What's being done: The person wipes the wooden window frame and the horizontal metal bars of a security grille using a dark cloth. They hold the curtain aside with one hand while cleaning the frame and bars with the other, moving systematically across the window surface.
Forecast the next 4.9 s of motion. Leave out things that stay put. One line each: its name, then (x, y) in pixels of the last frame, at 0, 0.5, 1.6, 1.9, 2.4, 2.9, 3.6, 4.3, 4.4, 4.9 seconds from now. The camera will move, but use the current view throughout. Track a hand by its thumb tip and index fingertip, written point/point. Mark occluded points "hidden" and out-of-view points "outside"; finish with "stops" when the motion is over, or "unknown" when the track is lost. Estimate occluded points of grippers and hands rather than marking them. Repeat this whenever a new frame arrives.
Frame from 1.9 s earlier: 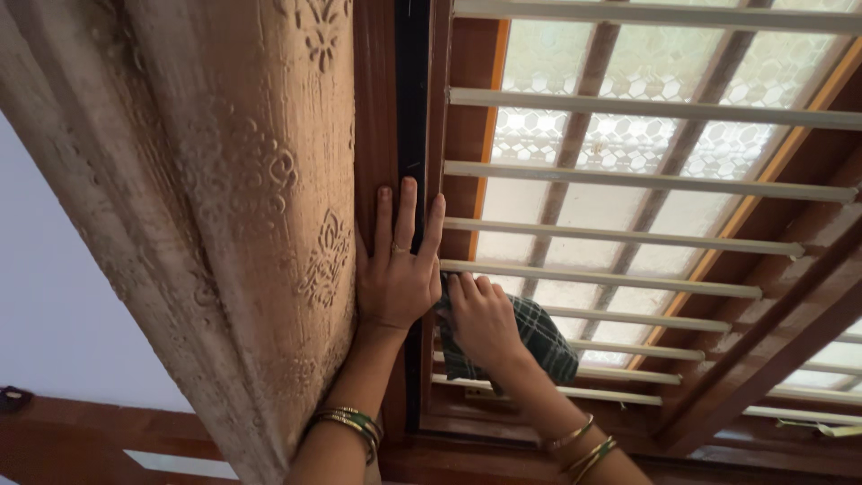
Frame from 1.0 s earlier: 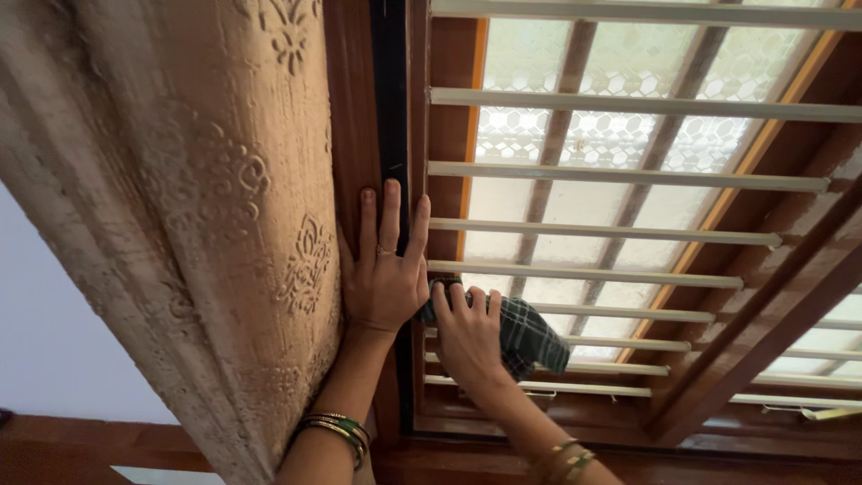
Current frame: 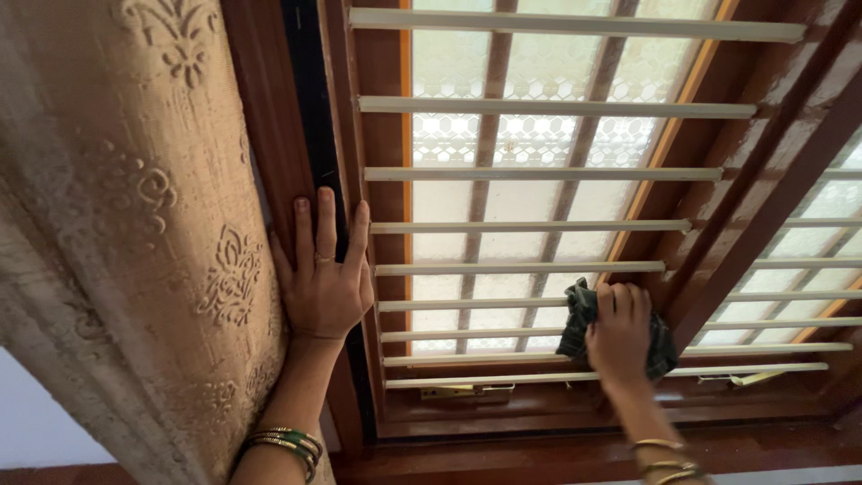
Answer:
dark green plaid cloth: (606, 331) (576, 330) (477, 354) (563, 349) (563, 402) (541, 413) (511, 330) (495, 332) (502, 331) (447, 342)
beige embossed curtain: (141, 236) (125, 237) (143, 238) (147, 238) (159, 242) (155, 245) (169, 252) (154, 246) stops
left hand: (357, 246)/(363, 204) (352, 246)/(358, 202) (372, 298)/(377, 255) (369, 300)/(379, 257) (372, 296)/(383, 254) (372, 296)/(382, 255) (376, 300)/(387, 257) (366, 298)/(377, 255) stops
right hand: (594, 318)/(601, 286) (575, 321)/(583, 292) (390, 334)/(390, 317) (493, 328)/(499, 326) (579, 369)/(586, 335) (590, 375)/(565, 376) (465, 341)/(449, 311) (504, 339)/(515, 321) (548, 336)/(557, 318) (464, 333)/(451, 309)

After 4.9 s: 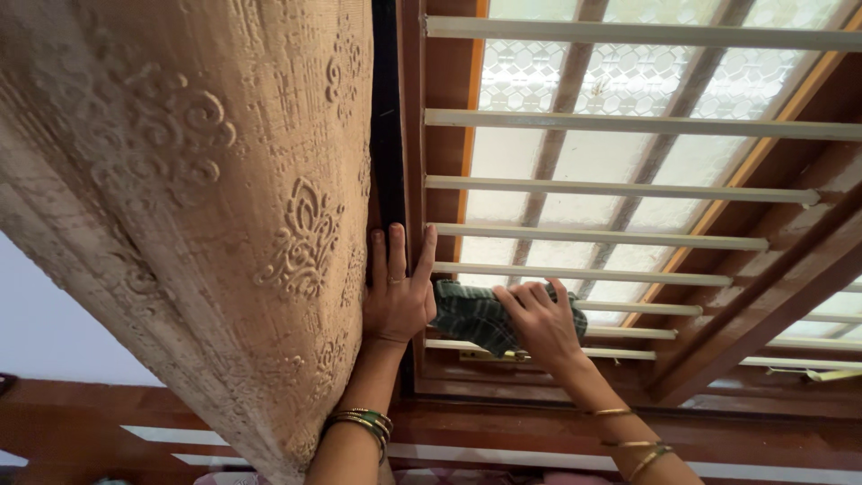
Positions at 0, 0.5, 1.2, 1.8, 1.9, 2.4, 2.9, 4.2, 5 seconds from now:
dark green plaid cloth: (492, 317) (504, 314) (649, 325) (552, 322) (635, 326) (550, 313) (464, 340) (624, 355) (467, 359)
right hand: (509, 309)/(499, 284) (524, 328)/(510, 279) (658, 328)/(659, 296) (555, 318)/(548, 290) (637, 324)/(632, 294) (552, 358)/(566, 302) (455, 337)/(439, 299) (631, 348)/(624, 315) (466, 373)/(442, 332)

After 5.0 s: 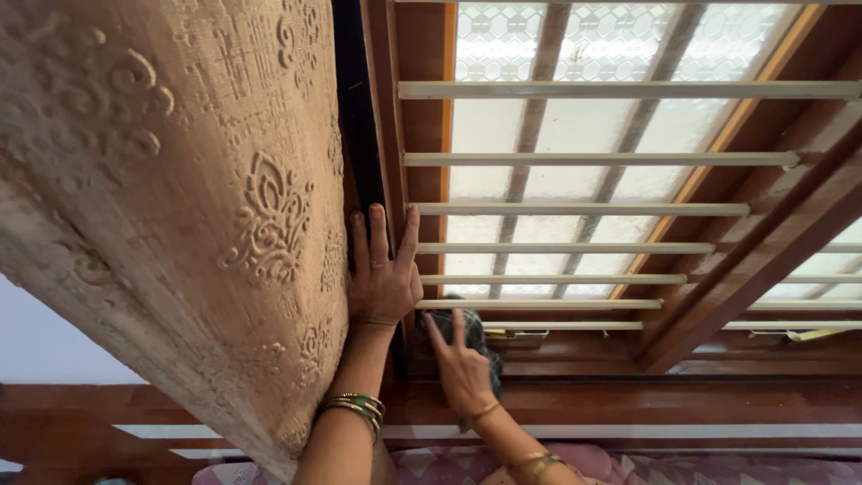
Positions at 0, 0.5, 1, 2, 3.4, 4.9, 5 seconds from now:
dark green plaid cloth: (461, 342) (607, 340) (462, 348) (492, 344) (474, 367) (578, 385) (576, 384)
right hand: (460, 356)/(434, 316) (612, 345)/(600, 315) (460, 353)/(437, 314) (493, 338)/(479, 316) (456, 377)/(424, 345) (543, 378)/(533, 340) (547, 380)/(535, 339)

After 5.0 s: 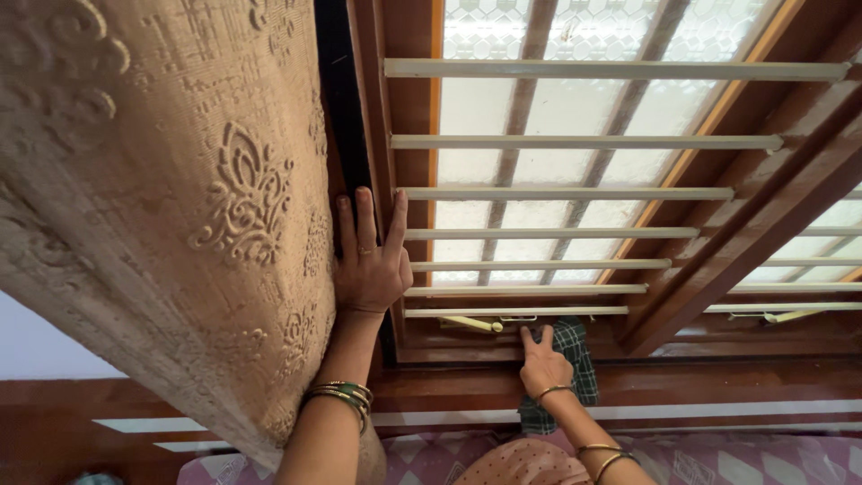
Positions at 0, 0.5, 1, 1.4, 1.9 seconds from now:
dark green plaid cloth: (566, 369) (540, 381) (549, 370) (447, 420) (507, 408)
beige embossed curtain: (170, 183) (176, 188) (182, 192) (187, 200) (100, 282)
left hand: (389, 240)/(402, 194) (391, 242)/(404, 195) (392, 242)/(403, 196) (391, 243)/(404, 197) (305, 374)/(316, 319)
right hand: (538, 365)/(525, 326) (543, 352)/(527, 333) (552, 366)/(567, 333) (468, 395)/(464, 367) (520, 382)/(539, 389)

